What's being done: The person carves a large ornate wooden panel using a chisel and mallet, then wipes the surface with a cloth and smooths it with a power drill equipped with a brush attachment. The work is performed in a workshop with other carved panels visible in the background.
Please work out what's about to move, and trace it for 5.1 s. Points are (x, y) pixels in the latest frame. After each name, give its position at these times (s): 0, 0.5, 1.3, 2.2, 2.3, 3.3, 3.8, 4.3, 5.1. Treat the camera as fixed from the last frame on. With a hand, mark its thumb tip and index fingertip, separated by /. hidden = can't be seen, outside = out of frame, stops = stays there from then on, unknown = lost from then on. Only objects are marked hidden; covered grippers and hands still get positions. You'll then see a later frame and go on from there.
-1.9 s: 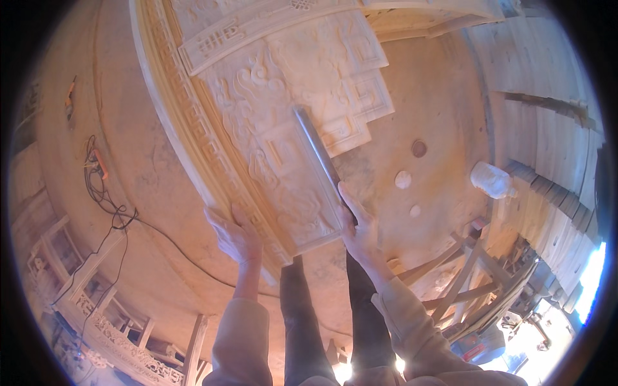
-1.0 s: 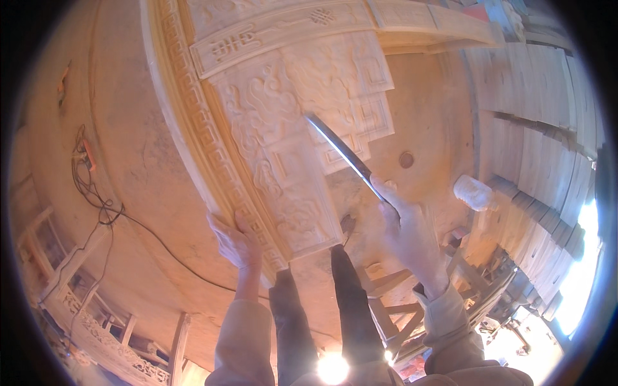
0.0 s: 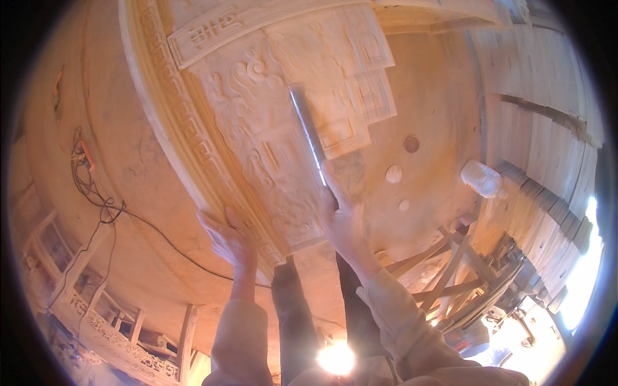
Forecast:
long flat metal chisel: (314, 143) (316, 149) (313, 150) (315, 151) (316, 152) (310, 141) (288, 149) (271, 141) (304, 149)
right hand: (324, 193)/(328, 163) (325, 201)/(330, 171) (324, 201)/(326, 173) (325, 209)/(328, 165) (326, 210)/(329, 166) (318, 195)/(323, 162) (279, 198)/(286, 176) (249, 177)/(269, 151) (310, 190)/(318, 162)

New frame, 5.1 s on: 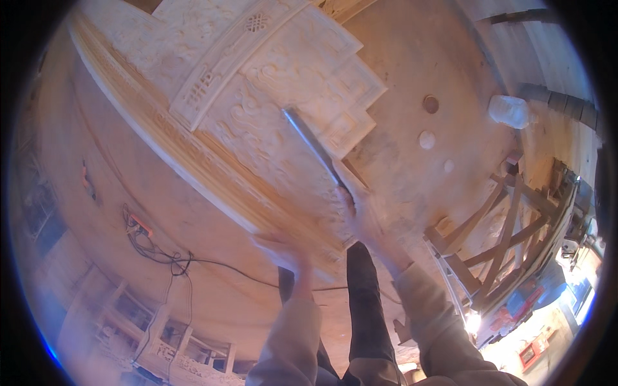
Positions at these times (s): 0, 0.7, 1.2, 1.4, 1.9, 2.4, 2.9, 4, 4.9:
long flat metal chisel: (322, 154) (341, 125) (342, 128) (339, 127) (334, 132) (338, 133) (334, 131) (320, 125) (303, 124)
left hand: (270, 231)/(251, 234) (275, 233)/(252, 238) (273, 233)/(250, 238) (274, 232)/(250, 237) (274, 230)/(252, 236) (273, 230)/(252, 235) (277, 230)/(254, 235) (281, 234)/(255, 240) (283, 234)/(257, 241)
right hand: (340, 187)/(337, 160) (379, 143)/(361, 122) (377, 146)/(361, 124) (374, 146)/(358, 126) (366, 157)/(353, 136) (367, 159)/(356, 135) (365, 153)/(353, 131) (353, 156)/(334, 130) (331, 152)/(316, 126)

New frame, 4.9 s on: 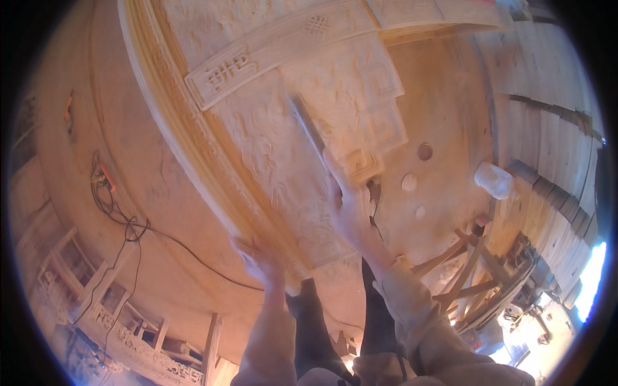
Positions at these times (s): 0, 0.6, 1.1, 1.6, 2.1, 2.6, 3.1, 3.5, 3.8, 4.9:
long flat metal chisel: (317, 143) (350, 113) (396, 117) (406, 99) (402, 104) (414, 97) (420, 114) (418, 118) (404, 123) (398, 118)
left hand: (255, 237)/(228, 237) (263, 234)/(236, 232) (265, 232)/(238, 229) stops
right hand: (334, 179)/(330, 151) (332, 106)/(318, 88) (321, 99)/(309, 89) (322, 82)/(317, 78) (320, 83)/(312, 77) (324, 91)/(318, 90) (335, 101)/(324, 94) (335, 111)/(331, 105) (330, 116)/(325, 105) (330, 104)/(314, 95)

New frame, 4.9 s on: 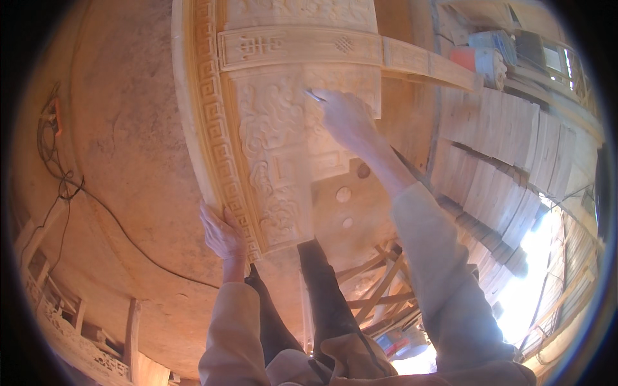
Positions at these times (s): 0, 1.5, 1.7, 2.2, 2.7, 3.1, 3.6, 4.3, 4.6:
long flat metal chisel: (375, 135) (373, 139) (349, 124) (344, 133) (356, 101) (351, 87) (331, 78) (342, 72) (343, 72)
left hand: (225, 208)/(200, 199) (227, 208)/(201, 200) (225, 209)/(200, 201) (217, 210)/(194, 203) (216, 212)/(191, 205) (212, 224)/(187, 217) (210, 226)/(186, 222) (206, 231)/(189, 237) (207, 231)/(189, 237)
right hand: (326, 108)/(312, 96) (335, 116)/(322, 100) (341, 116)/(332, 94) (360, 156)/(356, 136) (390, 124)/(380, 106) (392, 103)/(380, 87) (384, 89)/(372, 76) (391, 83)/(378, 72) (394, 82)/(379, 71)

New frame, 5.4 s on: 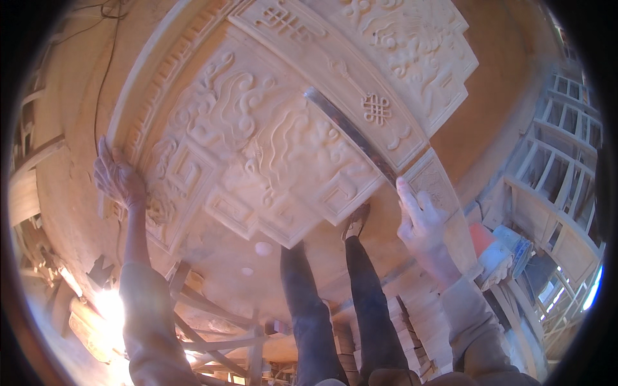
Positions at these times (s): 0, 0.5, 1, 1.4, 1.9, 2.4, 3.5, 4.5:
long flat metal chisel: (361, 142) (362, 141) (350, 135) (360, 138) (359, 140) (359, 141) (359, 145) (371, 141)
right hand: (405, 205)/(399, 180) (403, 201)/(394, 176) (389, 197)/(385, 171) (399, 200)/(393, 175) (395, 205)/(393, 178) (393, 204)/(392, 176) (384, 198)/(384, 169) (409, 211)/(406, 184)

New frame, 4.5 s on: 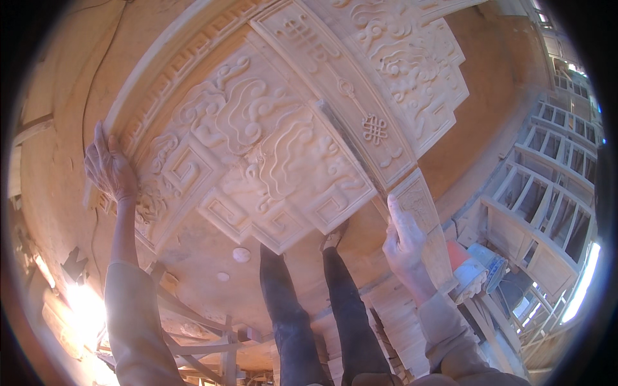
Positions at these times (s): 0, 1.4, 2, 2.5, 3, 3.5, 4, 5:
long flat metal chisel: (362, 157) (363, 154) (352, 155) (356, 158) (354, 162) (350, 162) (356, 177) (335, 172)
right hand: (392, 225)/(392, 199) (394, 218)/(392, 188) (381, 208)/(379, 184) (380, 203)/(378, 177) (379, 208)/(377, 185) (377, 209)/(375, 188) (375, 214)/(376, 192) (352, 218)/(356, 194)

